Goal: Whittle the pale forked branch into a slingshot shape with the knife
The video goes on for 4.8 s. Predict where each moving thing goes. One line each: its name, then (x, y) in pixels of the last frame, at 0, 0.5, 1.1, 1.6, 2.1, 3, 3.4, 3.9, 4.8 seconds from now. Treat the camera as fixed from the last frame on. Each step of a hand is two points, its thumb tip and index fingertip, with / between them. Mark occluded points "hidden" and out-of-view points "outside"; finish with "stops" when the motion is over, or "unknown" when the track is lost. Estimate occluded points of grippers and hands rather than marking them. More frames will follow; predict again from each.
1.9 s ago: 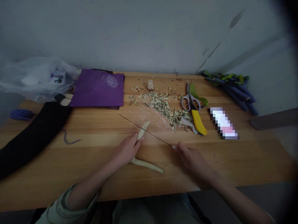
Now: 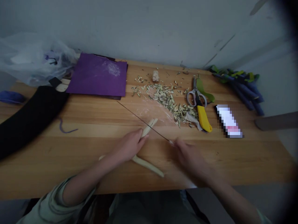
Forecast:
pale forked branch: (134, 158) (137, 169) (136, 157) (138, 159) (136, 157) (132, 151) (131, 148) (135, 157) (134, 157)
thin saw blade with wrapped grip: (145, 123) (148, 123) (148, 123) (145, 121) (144, 120) (151, 124) (151, 125) (148, 124) (145, 122)
left hand: (147, 135)/(143, 140) (157, 148)/(151, 150) (149, 136)/(144, 140) (149, 135)/(144, 138) (150, 135)/(144, 139) (144, 130)/(140, 134) (141, 127)/(137, 131) (148, 135)/(144, 139) (146, 133)/(142, 138)
right hand: (176, 148)/(175, 151) (173, 155)/(173, 160) (173, 149)/(173, 153) (172, 145)/(172, 148) (172, 144)/(172, 146) (178, 146)/(178, 150) (178, 145)/(179, 149) (170, 143)/(170, 146) (169, 145)/(166, 148)

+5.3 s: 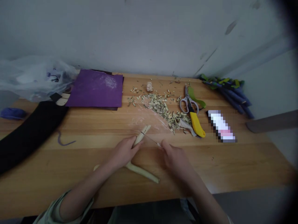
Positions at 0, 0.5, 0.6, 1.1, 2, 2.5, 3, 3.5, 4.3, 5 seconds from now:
pale forked branch: (128, 165) (126, 162) (128, 166) (130, 168) (129, 165) (128, 164) (127, 165) (129, 175) (127, 163) (130, 168)
thin saw blade with wrapped grip: (139, 130) (137, 129) (134, 127) (135, 129) (138, 129) (141, 132) (144, 136) (147, 139) (143, 134) (141, 130)
left hand: (142, 141)/(137, 147) (139, 140)/(135, 144) (142, 143)/(138, 148) (145, 145)/(141, 150) (143, 143)/(138, 150) (142, 142)/(138, 147) (142, 143)/(136, 149) (150, 156)/(143, 160) (142, 141)/(136, 148) (146, 145)/(140, 150)
right hand: (167, 152)/(165, 155) (165, 150)/(165, 154) (161, 149)/(160, 152) (161, 153)/(160, 156) (163, 155)/(163, 158) (167, 158)/(168, 162) (169, 159)/(170, 163) (164, 164)/(165, 169) (168, 160)/(168, 164) (164, 156)/(166, 160)

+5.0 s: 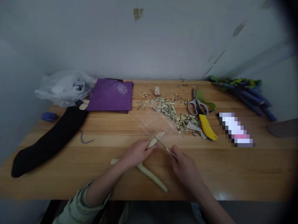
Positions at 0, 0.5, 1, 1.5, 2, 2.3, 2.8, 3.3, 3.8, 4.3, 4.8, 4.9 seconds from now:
pale forked branch: (140, 166) (137, 163) (137, 164) (139, 164) (139, 164) (139, 165) (139, 166) (137, 162) (133, 154) (134, 158) (136, 160) (138, 163)
thin saw blade with wrapped grip: (149, 131) (146, 131) (146, 131) (149, 131) (157, 139) (148, 131) (149, 133) (150, 134) (148, 130) (152, 134) (154, 135) (150, 134)
left hand: (154, 146)/(149, 151) (151, 143)/(146, 149) (150, 143)/(146, 148) (152, 144)/(148, 149) (152, 144)/(147, 150) (153, 145)/(147, 151) (153, 145)/(147, 151) (149, 141)/(143, 149) (142, 134)/(136, 142) (145, 138)/(140, 145) (148, 140)/(142, 147) (150, 142)/(144, 148)
right hand: (172, 156)/(174, 161) (171, 153)/(171, 157) (169, 153)/(170, 157) (174, 158)/(176, 163) (181, 163)/(183, 169) (174, 158)/(176, 163) (175, 158)/(177, 164) (178, 158)/(179, 163) (179, 151)/(180, 156) (181, 156)/(182, 159) (181, 158)/(180, 161) (177, 157)/(176, 160)

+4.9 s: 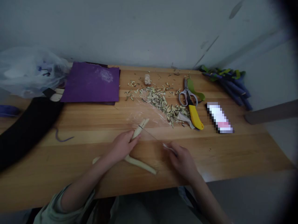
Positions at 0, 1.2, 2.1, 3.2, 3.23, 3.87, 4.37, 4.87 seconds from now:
pale forked branch: (127, 158) (129, 162) (129, 161) (124, 151) (124, 152) (130, 166) (129, 156) (129, 159)
thin saw blade with wrapped grip: (140, 127) (137, 124) (137, 126) (138, 124) (140, 126) (141, 127) (135, 122) (131, 128)
left hand: (140, 136)/(134, 142) (144, 140)/(140, 145) (143, 140)/(138, 147) (137, 132)/(132, 139) (136, 131)/(131, 138) (147, 145)/(141, 151) (155, 179)/(153, 163) unknown
right hand: (167, 149)/(166, 152) (162, 143)/(156, 141) (166, 141)/(156, 137) (169, 145)/(160, 138) (170, 145)/(162, 139) (166, 155)/(158, 149) (161, 143)/(155, 139) (156, 144)/(150, 142)

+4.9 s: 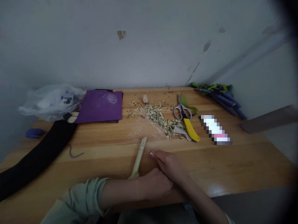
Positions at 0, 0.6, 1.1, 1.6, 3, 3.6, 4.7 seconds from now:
pale forked branch: (132, 172) (132, 176) (134, 175) (134, 175) (133, 178) (134, 177) (139, 174)
thin saw blade with wrapped grip: (133, 142) (140, 143) (148, 145) (153, 148) (141, 147) (144, 147) (150, 142)
right hand: (155, 157)/(150, 155) (169, 159)/(163, 155) (177, 165)/(171, 161) (183, 167)/(177, 163) (172, 165)/(165, 160) (176, 161)/(169, 156) (170, 164)/(163, 159)

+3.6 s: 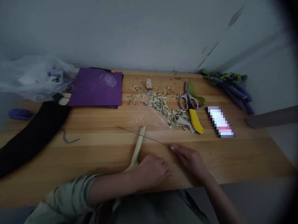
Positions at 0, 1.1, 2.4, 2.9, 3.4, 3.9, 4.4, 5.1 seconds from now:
thin saw blade with wrapped grip: (144, 137) (151, 132) (148, 129) (146, 131) (156, 138) (142, 128) (153, 136) (141, 128)
left hand: (169, 174)/(162, 173) (154, 148)/(146, 152) (151, 145)/(143, 148) (150, 144)/(143, 149) (149, 143)/(142, 149) stops
right hand: (177, 152)/(170, 147) (171, 155)/(164, 150) (178, 157)/(169, 150) (180, 158)/(171, 152) (179, 155)/(171, 149) (174, 153)/(167, 148) stops

